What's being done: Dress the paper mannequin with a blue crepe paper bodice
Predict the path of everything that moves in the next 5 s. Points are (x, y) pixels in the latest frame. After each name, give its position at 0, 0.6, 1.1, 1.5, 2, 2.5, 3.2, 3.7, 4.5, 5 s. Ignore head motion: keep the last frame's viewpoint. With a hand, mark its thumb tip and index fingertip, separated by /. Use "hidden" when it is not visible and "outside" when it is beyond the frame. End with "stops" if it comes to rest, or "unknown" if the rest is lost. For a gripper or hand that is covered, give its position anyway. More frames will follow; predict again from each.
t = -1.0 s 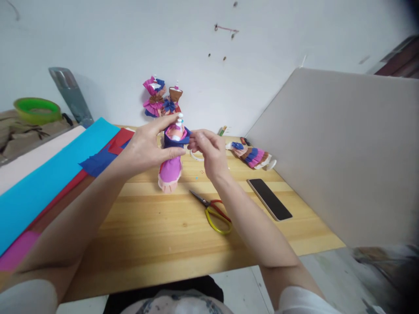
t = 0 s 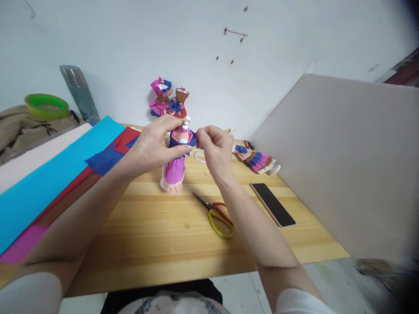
left hand: (189, 146)/(190, 130) (190, 145)/(190, 133) (189, 142)/(189, 133) (189, 141)/(187, 132) (191, 142)/(185, 107) (166, 107)/(175, 113) (166, 128)/(170, 126) (168, 130)/(169, 134) (172, 127)/(174, 132) (171, 128)/(173, 132)
right hand: (198, 125)/(198, 144) (198, 139)/(198, 142) (188, 148)/(193, 154) (184, 151)/(188, 158) (175, 151)/(182, 152) (178, 149)/(177, 145) (185, 143)/(188, 132) (174, 137)/(176, 137) (181, 136)/(180, 139) (187, 126)/(188, 118)

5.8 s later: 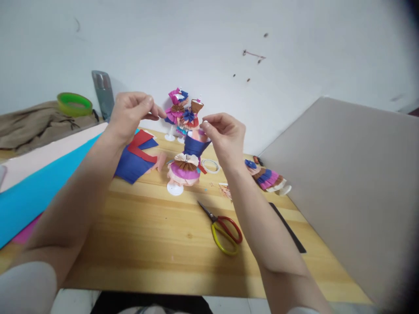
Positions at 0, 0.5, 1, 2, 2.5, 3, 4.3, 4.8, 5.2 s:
mannequin in paper dress with blue bodice: (188, 161) (192, 154) (195, 156) stops
red crepe paper strip: (139, 149) (139, 149) (139, 149) (147, 162) (147, 160) hidden (205, 227) (222, 218) (232, 191)
peach crepe paper strip: (161, 160) (161, 160) (164, 158) (164, 176) stops
left hand: (159, 95)/(158, 115) (162, 153)/(154, 158) (161, 157)/(159, 160) (142, 156)/(143, 155) (143, 152)/(144, 154) (210, 214)/(212, 203) (190, 199)/(186, 202) (191, 192)/(185, 191) (188, 183)/(183, 180)
right hand: (199, 119)/(201, 122) (206, 120)/(206, 118) (204, 116)/(203, 121) (215, 180)/(215, 171) (200, 201)/(190, 195) (217, 212)/(202, 193) (210, 190)/(214, 193) (210, 190)/(213, 192) (220, 186)/(218, 184)

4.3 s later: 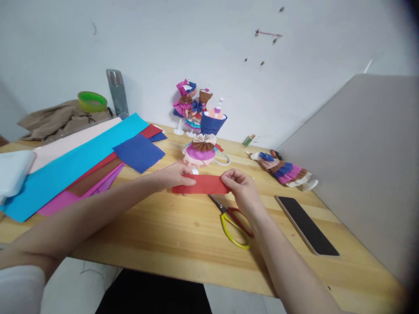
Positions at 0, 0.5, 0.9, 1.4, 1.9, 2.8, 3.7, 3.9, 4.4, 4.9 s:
red crepe paper strip: (202, 184) (203, 177) (206, 169) (209, 170) (202, 170) (201, 177) (189, 190) (187, 193) (186, 186) (216, 127)
peach crepe paper strip: (172, 169) (172, 169) (172, 169) (172, 169) (172, 169) (172, 169) (170, 169) (166, 165) (158, 159) (158, 159)
left hand: (196, 185)/(192, 188) (197, 178)/(191, 179) (194, 168)/(190, 168) (190, 167)/(191, 171) (191, 164)/(183, 170) (184, 181)/(181, 179) (171, 164)/(168, 167) (166, 160)/(163, 163) (195, 185)/(198, 181) (194, 135)/(192, 144)
right hand: (218, 176)/(222, 180) (218, 177)/(221, 180) (228, 171)/(227, 171) (245, 165)/(231, 175) (222, 175)/(223, 176) (218, 179)/(219, 180) (208, 188)/(211, 193) (207, 189)/(210, 193) (210, 181)/(213, 187) (231, 132)/(233, 140)

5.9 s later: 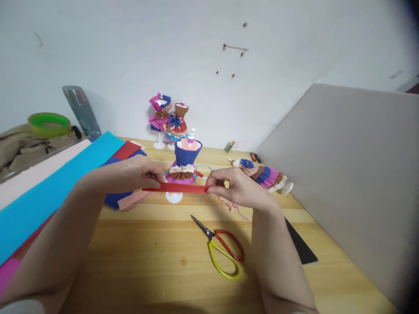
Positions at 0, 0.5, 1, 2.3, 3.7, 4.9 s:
red crepe paper strip: (178, 188) (180, 187) (189, 204) (193, 215) (115, 197) (135, 191)
dark blue crepe paper piece: (118, 197) (118, 197) (118, 197) (118, 197) (118, 197) (122, 180)
left hand: (159, 184)/(156, 191) (153, 186)/(155, 194) (171, 209)/(171, 204) (202, 217)/(189, 222) (133, 184)/(133, 188) (144, 171)/(148, 172)
right hand: (206, 189)/(210, 193) (211, 182)/(216, 186) (212, 190)/(217, 194) (212, 196)/(217, 203) (181, 231)/(174, 232) (170, 227)/(160, 209)

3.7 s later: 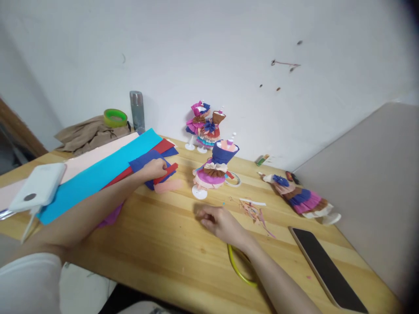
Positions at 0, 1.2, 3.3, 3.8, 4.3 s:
red crepe paper strip: (166, 173) (176, 175) stops
dark blue crepe paper piece: (149, 166) (164, 165) (170, 162) stops
stack of colored crepe paper sheets: (105, 177) (105, 177) (121, 175) (118, 175) (114, 177)
left hand: (168, 172)/(167, 175) (177, 163)/(179, 165) (151, 144)/(148, 145) (157, 142)/(151, 145) (156, 159)/(152, 156)
right hand: (205, 221)/(198, 220) (195, 215)/(188, 198) (156, 182)/(157, 168) (155, 183)/(147, 173) (153, 184)/(144, 177)

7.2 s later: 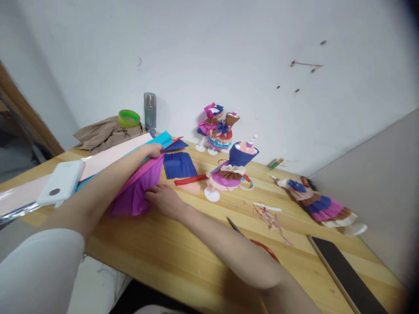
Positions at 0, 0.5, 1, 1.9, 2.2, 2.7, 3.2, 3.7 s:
dark blue crepe paper piece: (179, 165) (179, 165) (179, 165) (179, 165) (182, 166) (180, 158) (177, 146) (175, 173)
small pale pink crepe paper piece: hidden hidden hidden hidden hidden hidden (184, 143) (180, 167)
right hand: (151, 199)/(146, 199) (147, 196)/(148, 198) (150, 182)/(149, 184) (202, 220)/(205, 224) (275, 215)/(271, 215) (271, 211)/(278, 219) (213, 213)/(208, 212) (183, 180)/(181, 167)

